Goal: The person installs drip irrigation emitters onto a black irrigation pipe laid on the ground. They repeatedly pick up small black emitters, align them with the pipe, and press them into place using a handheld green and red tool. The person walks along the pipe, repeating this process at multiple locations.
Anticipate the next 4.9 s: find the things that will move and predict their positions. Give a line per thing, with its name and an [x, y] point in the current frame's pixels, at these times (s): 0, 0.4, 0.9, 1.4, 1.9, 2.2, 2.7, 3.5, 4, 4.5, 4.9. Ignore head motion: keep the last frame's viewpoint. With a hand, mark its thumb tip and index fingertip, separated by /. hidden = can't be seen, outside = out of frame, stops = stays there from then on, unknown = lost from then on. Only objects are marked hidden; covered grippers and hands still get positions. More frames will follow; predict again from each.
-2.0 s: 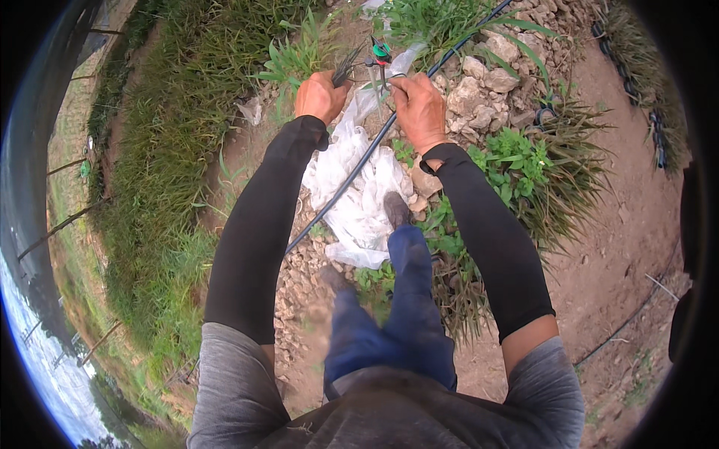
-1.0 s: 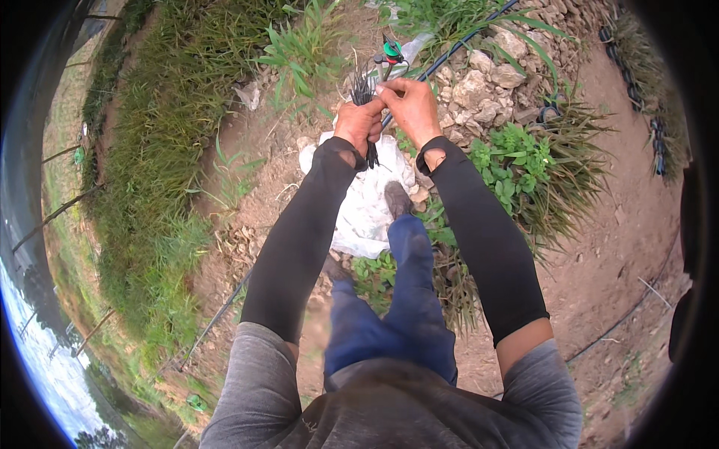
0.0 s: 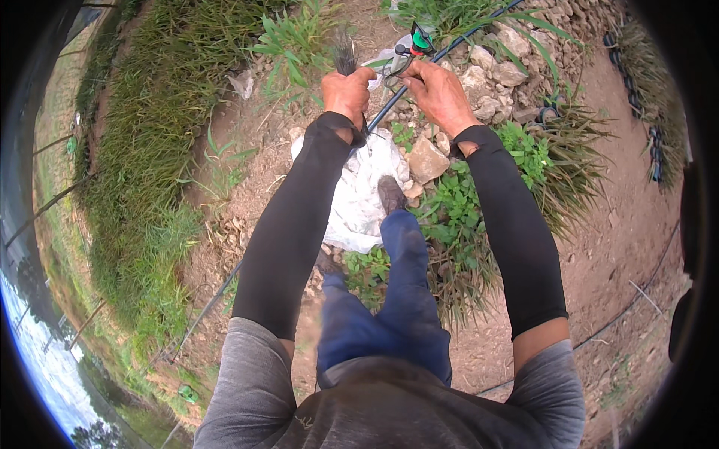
bundle of black wire ties: [347, 70] [353, 64] [369, 48] [368, 59] [372, 59] [374, 57] [368, 60] [379, 52] [378, 68] [371, 76] [380, 79]
green and red sprinkler on a stake: [413, 52] [417, 36] [418, 41] [426, 46] [432, 46] [435, 40] [434, 45] [446, 36] [455, 57] [453, 58] [459, 53]
left hand: [371, 72]/[371, 76] [376, 58]/[379, 68] [390, 50]/[387, 56] [389, 51]/[389, 59] [395, 54]/[394, 60] [394, 49]/[392, 55] [387, 47]/[391, 55] [401, 50]/[395, 55] [394, 54]/[396, 64] [386, 64]/[386, 67] [398, 70]/[397, 72]
right hand: [409, 79]/[409, 74] [409, 75]/[408, 67] [410, 69]/[406, 57] [409, 68]/[407, 67] [408, 64]/[405, 58] [406, 59]/[403, 52] [404, 60]/[401, 51] [411, 55]/[407, 47] [421, 72]/[405, 61] [400, 66]/[397, 63] [407, 62]/[407, 61]

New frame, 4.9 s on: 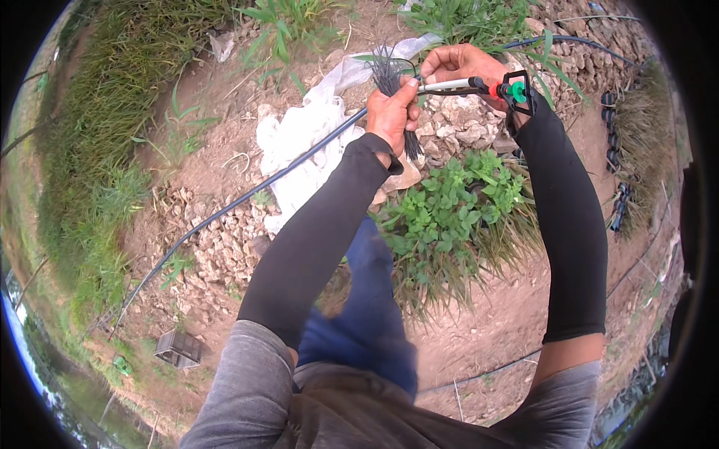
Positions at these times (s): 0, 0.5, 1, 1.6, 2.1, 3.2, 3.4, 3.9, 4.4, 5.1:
bundle of black wire ties: [391, 88] [384, 91] [380, 96] [385, 99] [404, 95] [414, 81] [419, 83] [295, 199] [215, 332] [223, 394]
green and red sprinkler on a stake: [490, 89] [483, 92] [474, 110] [482, 109] [478, 101] [470, 70] [477, 71] [465, 69] [481, 62] [481, 62]
left hand: [416, 83]/[413, 85] [408, 92]/[412, 87] [403, 97]/[405, 94] [409, 98]/[413, 91] [418, 107]/[420, 78] [410, 93]/[403, 88] [415, 91]/[408, 86] [312, 200]/[313, 199] [212, 323]/[223, 316] [217, 393]/[217, 388]
right hand: [430, 79]/[428, 77] [444, 92]/[421, 80] [433, 98]/[419, 87] [426, 89]/[433, 94] [430, 91]/[431, 95] [425, 87]/[433, 88] [429, 86]/[433, 86] [416, 79]/[433, 90] [433, 119]/[438, 121] [246, 287]/[252, 279]

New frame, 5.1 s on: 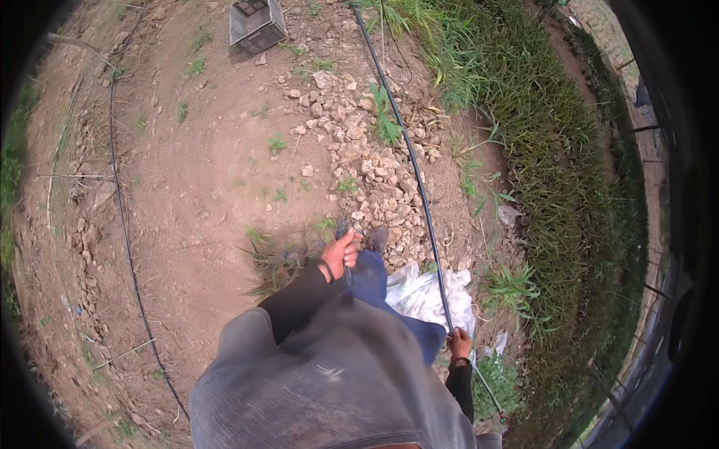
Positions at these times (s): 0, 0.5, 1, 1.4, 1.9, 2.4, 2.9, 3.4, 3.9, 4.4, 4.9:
bundle of black wire ties: [343, 238] [258, 279] [205, 257] [183, 221] [145, 126] [165, 80] [187, 37] outside outside outside outside
left hand: [349, 232]/[359, 240] [247, 269]/[254, 264] [205, 235]/[210, 232] [180, 217]/[182, 211] [146, 119]/[151, 119] [168, 75]/[172, 76] [183, 31]/[182, 34] outside/[217, 0] outside outside outside
right hand: [456, 329]/[453, 329] [420, 211]/[422, 211] [303, 147]/[304, 146] [273, 127]/[281, 126] [177, 68]/[182, 66] outside unknown

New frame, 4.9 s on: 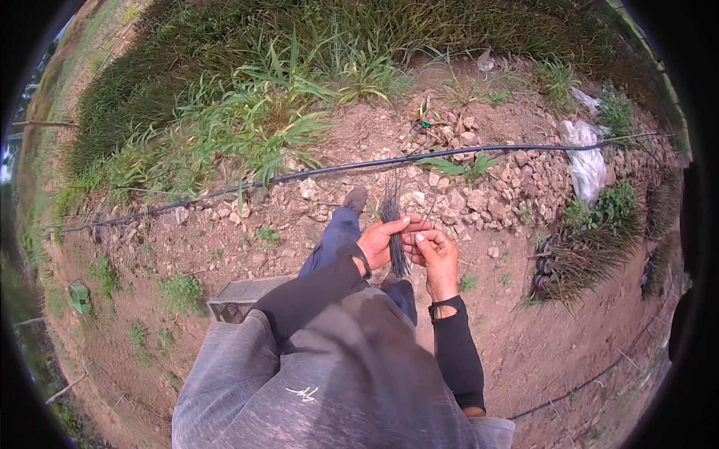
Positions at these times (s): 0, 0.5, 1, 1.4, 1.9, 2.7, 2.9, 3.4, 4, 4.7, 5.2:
bundle of black wire ties: [394, 233] [347, 198] [372, 126] [397, 116] [385, 128] [394, 131] [392, 135] [391, 139] [388, 138] [387, 135] [388, 129]
left hand: [406, 218]/[419, 219] [363, 184]/[371, 180] [385, 132]/[387, 133] [399, 122]/[401, 119] [386, 136]/[388, 134] [403, 141]/[400, 139] [403, 143]/[403, 142] [404, 143]/[402, 141] [400, 142]/[399, 142] [397, 141]/[397, 141] [398, 136]/[399, 136]
right hand: [420, 235]/[418, 238] [436, 222]/[437, 218] [432, 170]/[430, 164] [420, 140]/[419, 135] [412, 145]/[411, 141] [420, 143]/[418, 138] [412, 149]/[412, 145] [407, 151]/[408, 147] [403, 151]/[404, 146] [411, 152]/[411, 147] [417, 147]/[416, 142]

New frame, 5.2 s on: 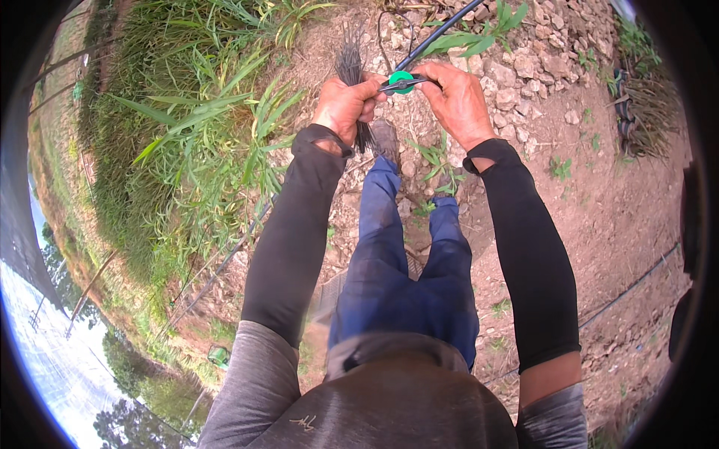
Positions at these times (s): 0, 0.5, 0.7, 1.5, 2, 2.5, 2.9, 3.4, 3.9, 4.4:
bundle of black wire ties: [353, 81] [357, 77] [356, 76] [366, 75] [358, 74] [366, 75] [358, 80] [366, 82] [361, 85] [364, 78]
green and red sprinkler on a stake: [400, 84] [402, 75] [402, 71] [372, 72] [341, 100] [360, 103] [334, 110] [338, 103] [339, 94] [338, 79]
left hand: [377, 82]/[381, 77] [384, 79]/[391, 69] [388, 78]/[393, 68] [396, 84]/[387, 71] [385, 80]/[375, 63] [383, 86]/[381, 85] [377, 96]/[376, 92] [381, 97]/[381, 91] [378, 98]/[385, 90] [377, 91]/[384, 83]
right hand: [425, 83]/[417, 75] [422, 67]/[415, 57] [414, 66]/[421, 57] [388, 60]/[395, 55] [391, 73]/[384, 55] [405, 77]/[407, 69] [382, 95]/[389, 87] [385, 91]/[383, 89] [391, 85]/[384, 85] [389, 81]/[386, 78]

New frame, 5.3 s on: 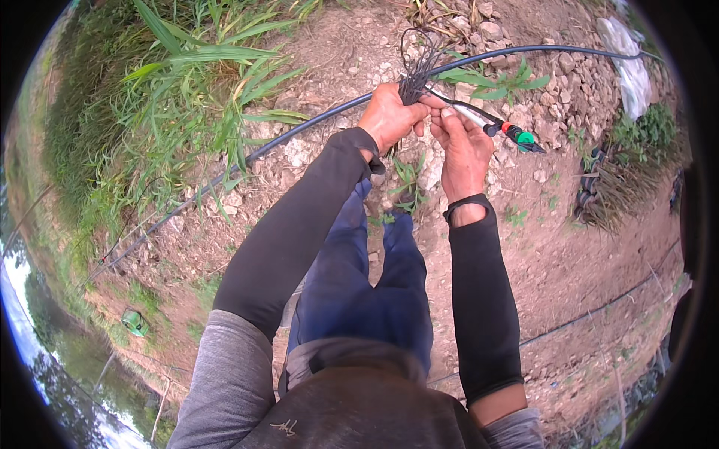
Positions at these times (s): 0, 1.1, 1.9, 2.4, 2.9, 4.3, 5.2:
bundle of black wire ties: [412, 88] [430, 94] [415, 105] [417, 103] [416, 96] [424, 80] [345, 118]
green and red sprinkler on a stake: [501, 127] [486, 131] [510, 121] [516, 126] [497, 118] stops
left hand: [430, 113]/[439, 108] [431, 110]/[426, 98] [438, 101]/[444, 113] [443, 102]/[440, 108] [437, 98]/[435, 97] [437, 90]/[431, 86] [371, 112]/[367, 130]
right hand: [450, 113]/[443, 107] [434, 118]/[438, 114] [461, 110]/[449, 112] [452, 107]/[446, 111] [439, 107]/[437, 102] [446, 103]/[454, 97] [461, 139]/[480, 98]

